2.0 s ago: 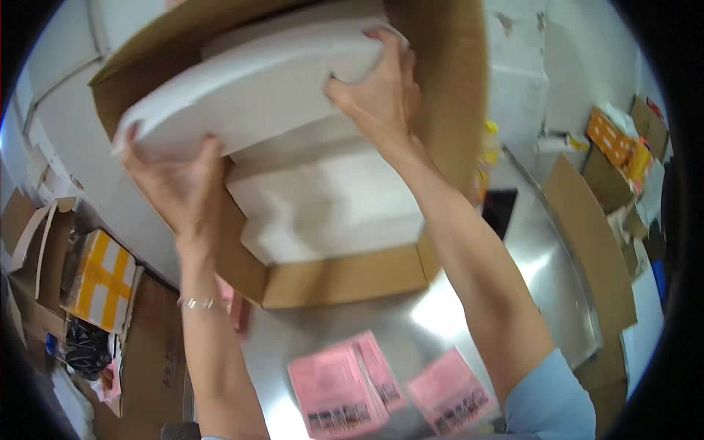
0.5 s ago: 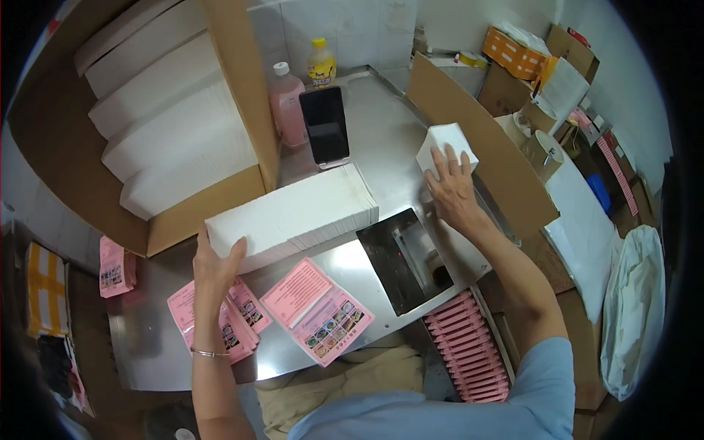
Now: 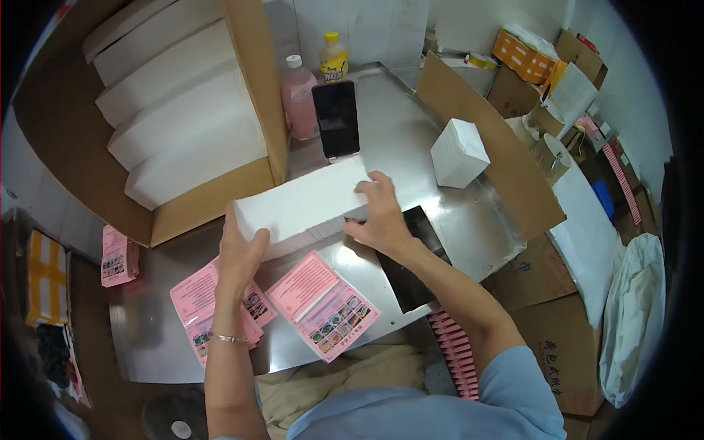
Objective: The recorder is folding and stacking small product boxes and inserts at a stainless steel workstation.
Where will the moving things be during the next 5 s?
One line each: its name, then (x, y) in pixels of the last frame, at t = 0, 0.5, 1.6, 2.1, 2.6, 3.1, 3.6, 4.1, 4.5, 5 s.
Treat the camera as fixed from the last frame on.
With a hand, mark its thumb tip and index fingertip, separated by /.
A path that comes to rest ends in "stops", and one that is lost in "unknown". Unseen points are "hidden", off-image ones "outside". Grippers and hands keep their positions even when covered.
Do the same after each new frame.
white tissue stack: (303, 209) (298, 212) (366, 160) (445, 132) (435, 133) stops
white tissue stack: (459, 154) (459, 154) (470, 163) (495, 219) (487, 219) stops
white tissue stack: hidden (426, 157) (440, 162) (474, 190) stops
white tissue stack: hidden hidden (404, 164) (458, 160) stops
small folded white tissue: hidden hidden hidden (425, 269) (425, 269) (411, 259) (420, 270) (463, 280) (493, 286) (523, 292)
pink printed sleeve: (322, 306) (322, 306) (322, 306) (322, 306) (322, 306) (329, 308) (319, 315) (317, 303) (317, 302) (304, 304)
left hand: (262, 229)/(230, 205) (295, 211)/(242, 198) (356, 159)/(366, 166) (440, 125)/(416, 127) (402, 248)/(403, 231) (339, 338)/(341, 309) (307, 341)/(291, 320) (327, 320)/(324, 291) (331, 323)/(326, 295) (319, 308)/(307, 282)
right hand: (357, 219)/(362, 185) (334, 242)/(331, 193) (488, 164)/(473, 162) (520, 239)/(504, 223) (471, 264)/(468, 255) (422, 281)/(421, 277) (538, 286)/(534, 274) (445, 265)/(441, 259) (439, 284)/(435, 281) (514, 302)/(506, 298)

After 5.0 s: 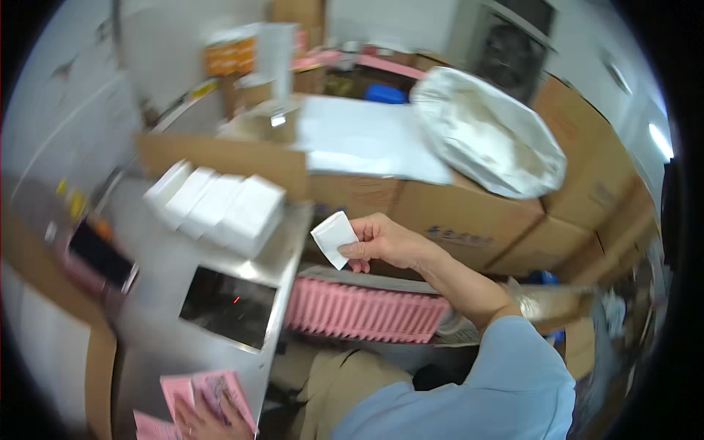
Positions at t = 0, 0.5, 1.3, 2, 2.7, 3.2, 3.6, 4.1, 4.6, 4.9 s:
pink printed sleeve: (207, 401) (200, 376) (208, 368) (224, 355) (251, 287) (251, 287) hidden hidden hidden hidden
pink printed sleeve: hidden hidden hidden hidden outside (215, 379) (226, 370) (214, 348) (227, 358) (233, 357)
thin bundle of white tissues: hidden hidden hidden hidden hidden hidden hidden hidden (248, 209) (240, 367)
left hand: (223, 394)/(195, 384) (217, 399)/(192, 390) (242, 377)/(206, 375) (250, 382)/(207, 355) outside (229, 381)/(221, 386) (245, 372)/(233, 382) (253, 369)/(201, 353) (251, 373)/(224, 361) (254, 384)/(221, 364)
right hand: (341, 251)/(336, 253) (437, 167)/(433, 161) (256, 210)/(262, 211) (249, 368)/(231, 362) (255, 214)/(259, 207) (256, 216)/(263, 215) (264, 218)/(260, 209) (232, 367)/(219, 361) (261, 220)/(254, 204) (269, 367)/(246, 365)

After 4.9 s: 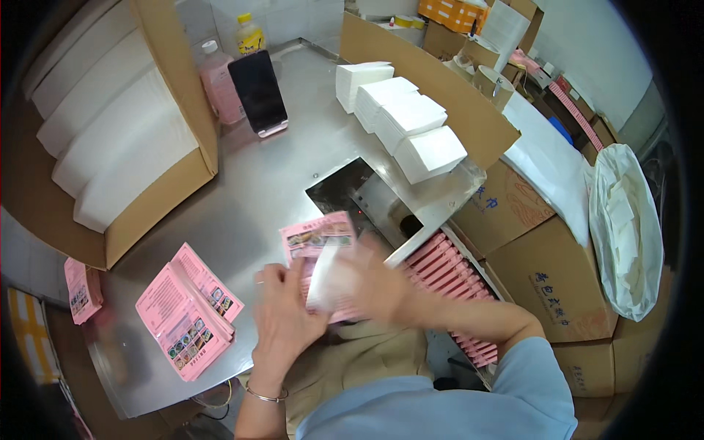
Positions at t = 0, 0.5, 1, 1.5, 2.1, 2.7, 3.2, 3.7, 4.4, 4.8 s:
pink printed sleeve: (324, 262) (355, 220) (387, 213) hidden hidden hidden hidden hidden hidden hidden
pink printed sleeve: hidden (176, 320) (306, 279) (302, 266) (344, 266) (354, 222) (388, 211) hidden hidden hidden
pink printed sleeve: hidden hidden hidden hidden (184, 319) (184, 319) (274, 278) (327, 270) (318, 263) (336, 274)
thin bundle of white tissues: hidden hidden (429, 144) (313, 250) hidden hidden hidden hidden hidden hidden
thin bundle of white tissues: hidden hidden hidden hidden hidden hidden (418, 155) (416, 153) (318, 271) hidden
thin bundle of white tissues: hidden hidden hidden hidden hidden hidden hidden hidden (414, 164) (366, 202)
left hand: (324, 299)/(309, 261) (251, 331)/(252, 312) (303, 294)/(302, 277) (329, 296)/(299, 249) (344, 298)/(323, 268) (282, 334)/(290, 317) (281, 310)/(280, 299) (334, 298)/(328, 284) (341, 294)/(316, 256) (331, 305)/(317, 270)
right hand: (349, 292)/(331, 277) (373, 234)/(378, 235) (432, 162)/(432, 144) (325, 296)/(316, 285) (426, 176)/(420, 154) (371, 232)/(368, 226) (417, 168)/(422, 159) (413, 176)/(409, 150) (414, 172)/(421, 165) (385, 231)/(372, 205)

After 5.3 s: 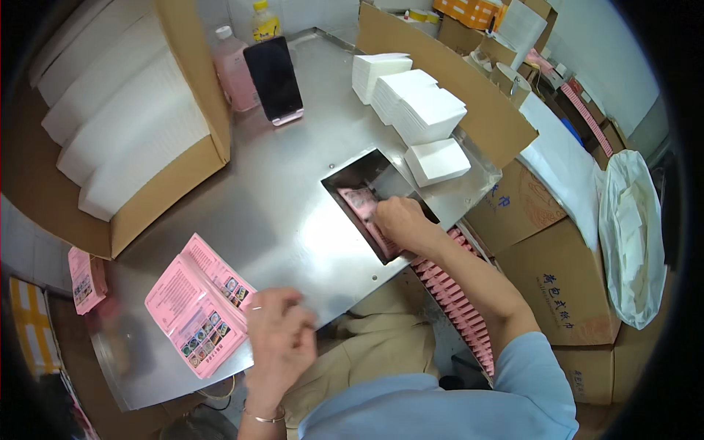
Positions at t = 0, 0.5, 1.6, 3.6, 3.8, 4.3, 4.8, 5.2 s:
white tissue stack: (437, 162) (437, 162) (437, 162) (437, 162) (437, 162) (483, 82) hidden hidden
pink printed sleeve: (365, 214) (403, 205) hidden hidden hidden hidden hidden hidden
pink printed sleeve: (195, 317) (289, 281) (350, 261) hidden hidden hidden hidden hidden
pink printed sleeve: hidden hidden hidden (304, 239) (322, 260) (338, 259) (342, 257) (349, 258)
thin bundle of white tissues: hidden hidden hidden hidden hidden hidden (415, 109) (372, 175)
left hand: (308, 324)/(310, 297) (293, 297)/(294, 283) (343, 284)/(331, 259) (348, 285)/(299, 224) (345, 288)/(317, 242) (343, 278)/(321, 259) (349, 273)/(328, 258) (344, 291)/(332, 255)
right hand: (379, 221)/(377, 214) (434, 170)/(434, 155) (443, 176)/(439, 154) (315, 251)/(305, 236) (393, 207)/(396, 183) (462, 115)/(465, 108) (414, 119)/(422, 116) (394, 207)/(376, 181)

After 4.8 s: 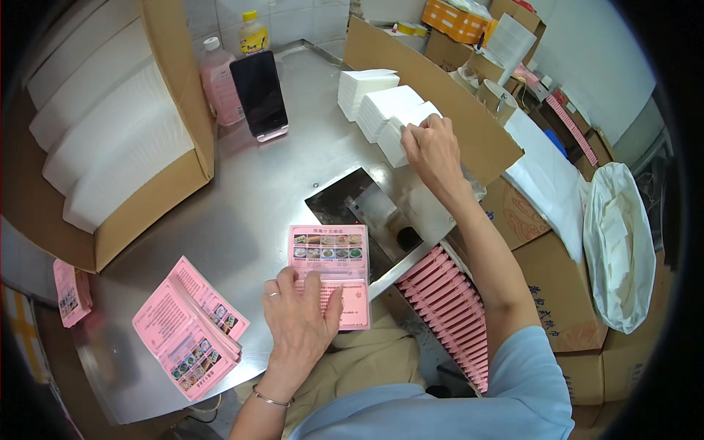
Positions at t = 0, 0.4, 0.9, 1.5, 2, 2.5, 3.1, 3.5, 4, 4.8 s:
white tissue stack: (405, 134) (405, 134) (405, 134) (405, 134) (405, 134) (405, 134) (405, 134) (404, 139) (414, 167) (420, 172)
pink printed sleeve: (328, 276) (335, 277) (349, 229) (387, 224) hidden hidden hidden hidden hidden hidden
pink printed sleeve: hidden (185, 339) (185, 339) (284, 293) (285, 256) (319, 273) (343, 240) (396, 232) (396, 232) hidden
pink printed sleeve: hidden hidden hidden hidden hidden (186, 335) (186, 335) (183, 337) (222, 286) (300, 263)
thin bundle of white tissues: (403, 128) (359, 195) hidden hidden hidden hidden hidden hidden hidden hidden
thin bundle of white tissues: hidden hidden hidden (411, 128) (306, 250) hidden hidden hidden hidden hidden
thin bundle of white tissues: hidden hidden hidden hidden hidden hidden hidden hidden (407, 155) (313, 254)
left hand: (335, 292)/(314, 278) (330, 310)/(318, 275) (298, 336)/(304, 313) (280, 308)/(284, 294) (327, 302)/(292, 260) (323, 298)/(303, 269) (301, 316)/(300, 271) (179, 365)/(170, 351) (238, 324)/(237, 314) (320, 303)/(295, 260)
right hand: (402, 138)/(409, 135) (380, 227)/(362, 202) (360, 230)/(362, 231) (412, 145)/(411, 130) (318, 286)/(303, 269) (409, 145)/(410, 138) (334, 234)/(332, 222) (395, 155)/(409, 136) (413, 164)/(418, 166) (321, 302)/(308, 290)

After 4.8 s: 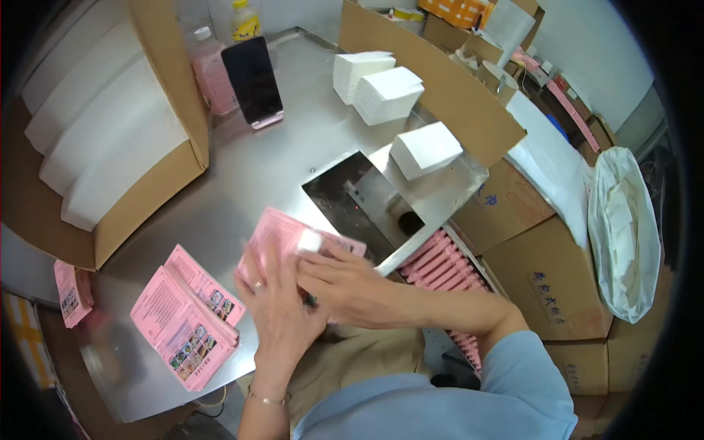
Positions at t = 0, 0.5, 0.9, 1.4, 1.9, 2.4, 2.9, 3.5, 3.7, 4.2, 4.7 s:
pink printed sleeve: (297, 251) (300, 267) (319, 268) (314, 225) (384, 210) (384, 210) hidden hidden hidden hidden hidden
pink printed sleeve: hidden hidden hidden (180, 332) (179, 326) (310, 266) (323, 267) (300, 265) (309, 264) (320, 268) (329, 272)
thin bundle of white tissues: hidden hidden hidden hidden hidden (416, 142) (370, 174) (296, 273) hidden hidden hidden
thin bundle of white tissues: hidden hidden hidden hidden hidden hidden hidden hidden (408, 150) (411, 153) (334, 243)
left hand: (319, 292)/(292, 248) (330, 284)/(300, 260) (331, 292)/(306, 269) (318, 294)/(311, 241) (181, 353)/(175, 339) (321, 290)/(310, 284) (336, 299)/(325, 273) (320, 290)/(296, 256) (326, 291)/(293, 263) (319, 282)/(303, 267) (324, 306)/(315, 269)
right hand: (320, 290)/(307, 278) (413, 156)/(417, 156) (421, 163)/(418, 149) (314, 230)/(308, 217) (406, 162)/(417, 157) (422, 151)/(419, 149) (389, 196)/(380, 168) (407, 163)/(417, 150) (409, 160)/(413, 160) (416, 162)/(416, 160) (356, 265)/(335, 247)

